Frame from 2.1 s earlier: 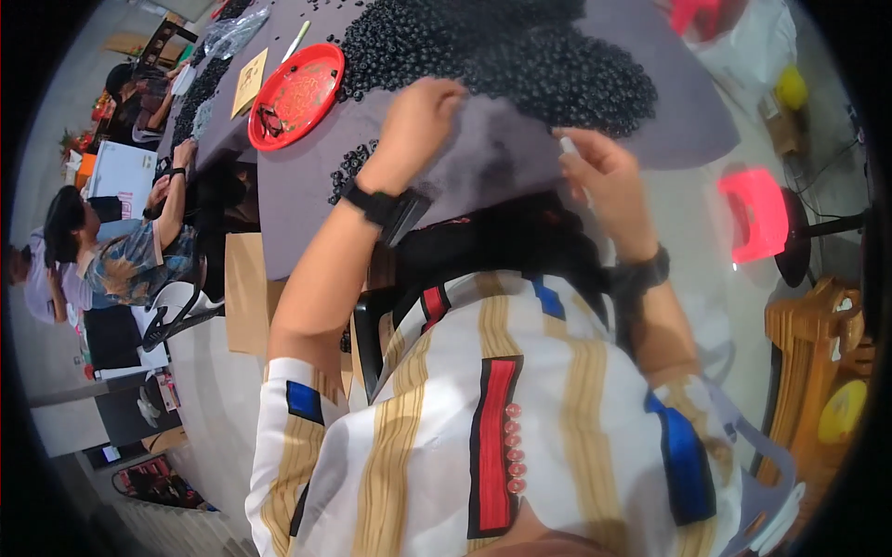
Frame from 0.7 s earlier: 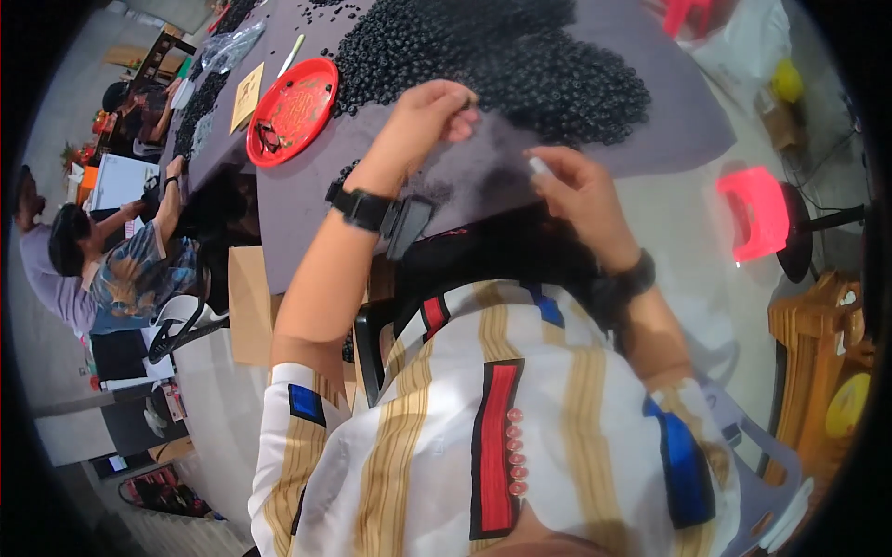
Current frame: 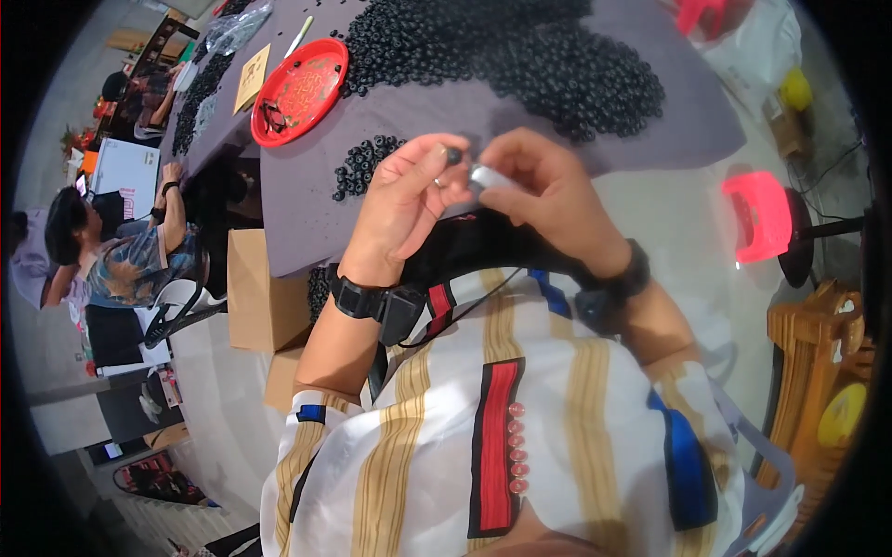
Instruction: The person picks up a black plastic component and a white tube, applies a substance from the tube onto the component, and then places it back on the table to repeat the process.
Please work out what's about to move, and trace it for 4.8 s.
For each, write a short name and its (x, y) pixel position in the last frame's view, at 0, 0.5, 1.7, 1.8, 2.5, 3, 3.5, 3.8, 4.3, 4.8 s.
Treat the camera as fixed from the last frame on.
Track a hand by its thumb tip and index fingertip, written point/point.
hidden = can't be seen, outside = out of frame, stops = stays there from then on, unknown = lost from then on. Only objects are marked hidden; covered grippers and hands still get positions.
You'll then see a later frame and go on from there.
small white tube: (492, 180) (490, 187) (494, 190) (495, 183) (542, 165) (547, 166) (505, 171) (486, 178) (493, 181) (493, 185)
small black plastic component: (453, 155) (466, 172) (471, 184) (468, 181) (342, 127) stops
small black plastic component: hidden hidden hidden hidden hidden hidden (457, 144) (460, 150) (466, 164) (468, 168)
left hand: (434, 147)/(459, 139) (446, 160)/(459, 139) (455, 171)/(475, 145) (446, 166)/(463, 143) (472, 100)/(475, 94) (495, 93)/(488, 82) (441, 136)/(455, 133) (444, 142)/(462, 144) (448, 153)/(464, 149) (450, 160)/(468, 143)
right hand: (489, 195)/(484, 161) (489, 204)/(468, 160) (491, 208)/(471, 174) (495, 200)/(477, 168) (544, 178)/(530, 152) (545, 178)/(533, 155) (504, 185)/(500, 158) (485, 196)/(484, 163) (485, 201)/(477, 153) (488, 201)/(476, 160)

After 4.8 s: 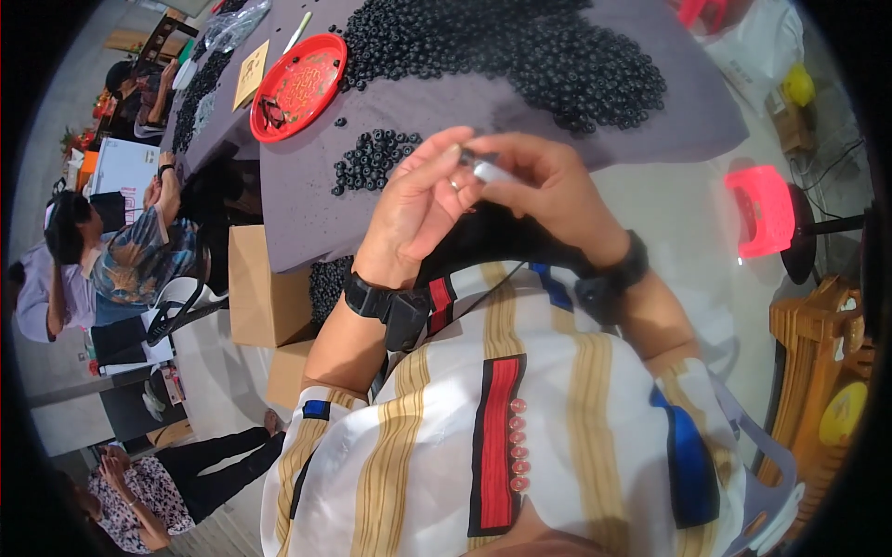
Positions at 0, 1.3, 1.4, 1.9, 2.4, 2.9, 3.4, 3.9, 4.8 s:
small white tube: (492, 173) (502, 166) (506, 165) (552, 142) (543, 154) (537, 147) (495, 164) (491, 176) (492, 179)
small black plastic component: hidden hidden hidden hidden hidden (476, 99) (454, 143) (463, 153) (470, 166)
left hand: (449, 148)/(466, 131) (458, 149)/(472, 135) (448, 143)/(460, 131) (430, 108)/(428, 104) (487, 74)/(485, 65) (470, 99)/(481, 96) (442, 141)/(460, 130) (449, 145)/(463, 133) (456, 160)/(469, 141)
right hand: (487, 189)/(474, 148) (499, 187)/(482, 154) (505, 184)/(488, 153) (551, 156)/(537, 132) (543, 167)/(529, 140) (535, 161)/(522, 133) (493, 181)/(489, 150) (488, 192)/(480, 148) (487, 193)/(474, 161)

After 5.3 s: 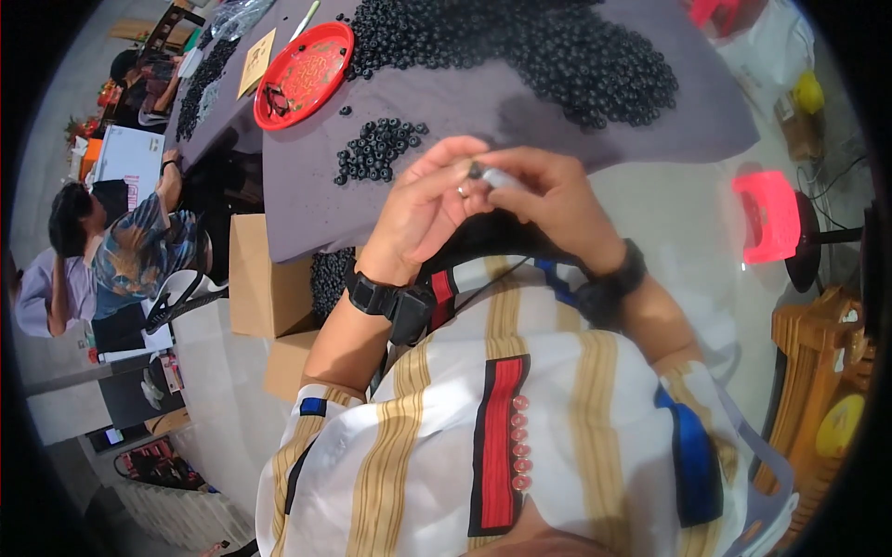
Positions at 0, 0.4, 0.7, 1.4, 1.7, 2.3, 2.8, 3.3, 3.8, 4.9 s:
small white tube: (500, 180) (532, 148) (527, 147) (514, 162) (501, 173) (503, 175) (507, 168) (511, 165) (540, 132) (519, 156)
small black plastic component: (344, 110) (344, 110) (344, 110) (353, 102) (459, 143) (484, 157) (486, 158) (491, 162) hidden hidden
small black plastic component: (475, 170) (453, 153) (440, 144) (440, 144) hidden hidden hidden hidden hidden hidden
left hand: (463, 162)/(480, 144) (443, 123)/(441, 117) (341, 89)/(342, 87) (354, 105)/(353, 101) (443, 141)/(456, 129) (467, 152)/(482, 136) (470, 154)/(487, 135) (477, 154)/(493, 138) (465, 99)/(461, 91) (475, 119)/(489, 119)
right hand: (494, 196)/(482, 160) (528, 160)/(519, 130) (523, 162)/(513, 135) (511, 177)/(500, 148) (501, 188)/(488, 153) (501, 190)/(491, 152) (504, 181)/(490, 156) (510, 174)/(498, 146) (536, 144)/(529, 121) (516, 170)/(518, 143)

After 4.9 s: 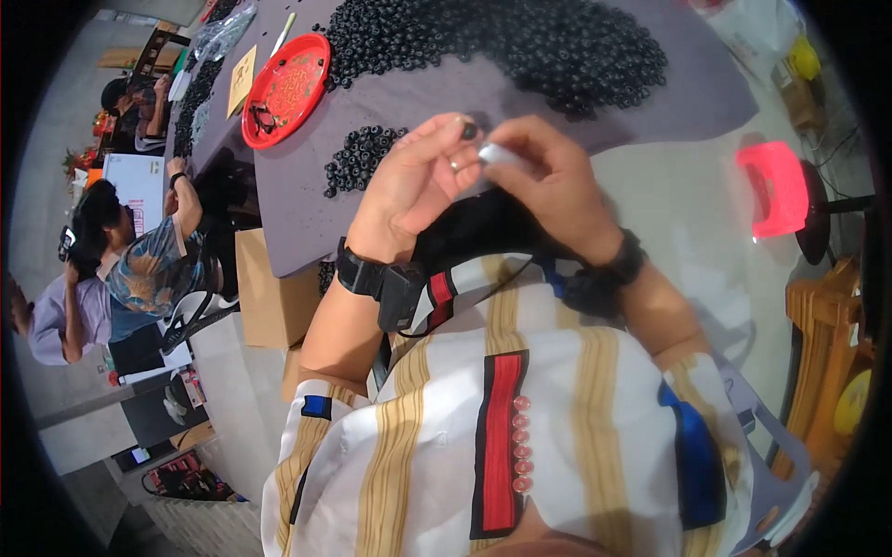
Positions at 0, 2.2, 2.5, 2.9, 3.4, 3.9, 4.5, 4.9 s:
small white tube: (498, 155) (516, 128) (511, 130) (514, 131) (497, 153) (496, 154) stops
small black plastic component: hidden hidden hidden (478, 58) (461, 129) (471, 141) stops
left hand: (447, 122)/(463, 119) (447, 53)/(443, 50) (466, 53)/(459, 50) (469, 62)/(468, 58) (440, 126)/(460, 115) (454, 139)/(477, 121) stops
right hand: (496, 170)/(495, 141) (512, 138)/(502, 117) (508, 141)/(501, 123) (510, 142)/(503, 122) (496, 170)/(491, 126) (493, 171)/(481, 132) stops

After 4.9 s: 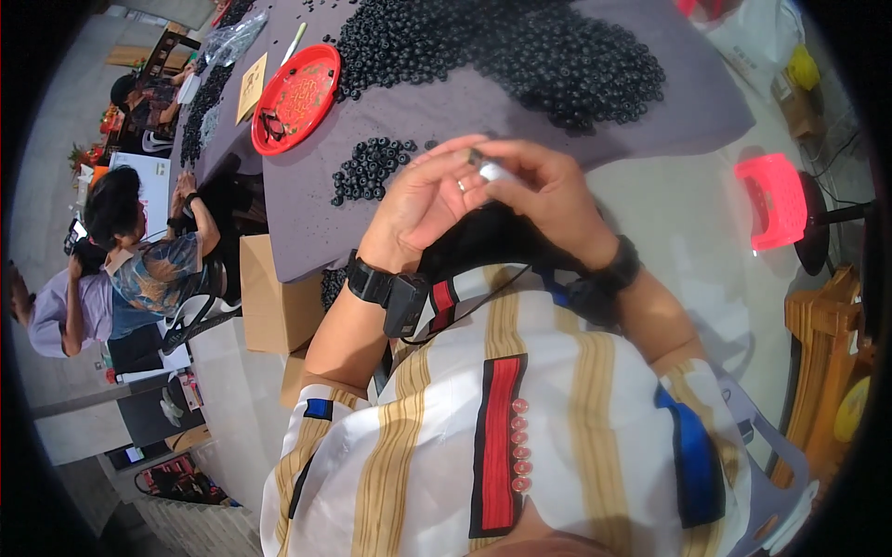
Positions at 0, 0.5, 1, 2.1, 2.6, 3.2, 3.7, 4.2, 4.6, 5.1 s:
small white tube: (495, 173) (518, 140) (512, 148) (492, 176) (492, 180) stops
small black plastic component: hidden hidden hidden (470, 156) (472, 163) (469, 167) stops
left hand: (460, 152)/(482, 138) (430, 124)/(426, 118) (480, 74)/(475, 60) (456, 155)/(478, 135) (456, 159)/(487, 137) (458, 163)/(490, 142) (455, 163)/(488, 141) (450, 165)/(485, 143) (459, 169)/(490, 147) (452, 166)/(486, 144)
right hand: (493, 185)/(482, 152) (517, 154)/(510, 129) (509, 159)/(502, 135) (490, 189)/(481, 149) (489, 194)/(477, 157) (483, 199)/(472, 163) stops

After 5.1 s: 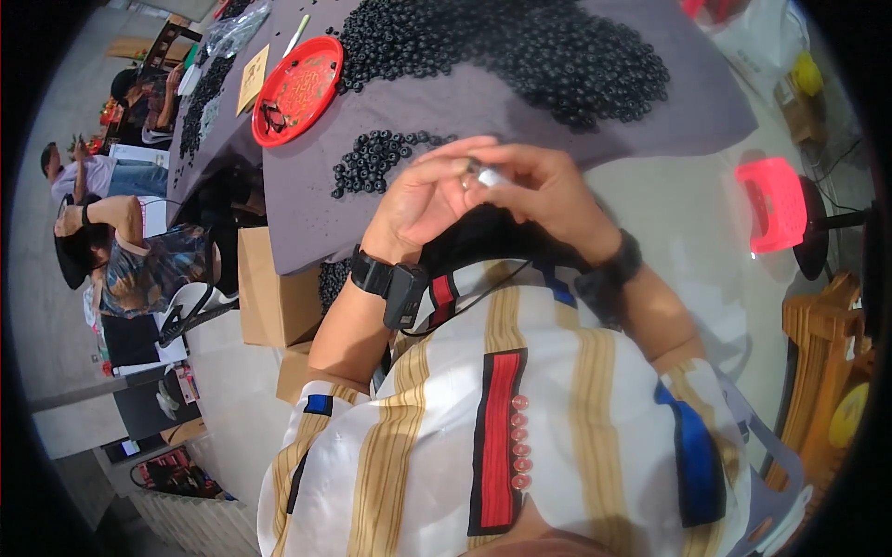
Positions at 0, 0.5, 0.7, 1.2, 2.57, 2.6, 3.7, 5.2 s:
small white tube: (492, 178) (494, 178) (492, 179) (520, 140) (512, 148) (513, 147) (499, 169) (504, 165)
left hand: (455, 159)/(490, 138) (455, 158)/(488, 138) (455, 162)/(489, 141) (415, 116)/(417, 112) (472, 63)/(468, 53) (471, 64)/(467, 55) (466, 151)/(482, 137) (470, 146)/(494, 121)
right hand: (488, 195)/(476, 162) (489, 194)/(475, 161) (489, 195)/(475, 163) (516, 154)/(504, 134) (507, 162)/(498, 142) (509, 160)/(500, 139) (496, 184)/(492, 146) (498, 179)/(487, 146)

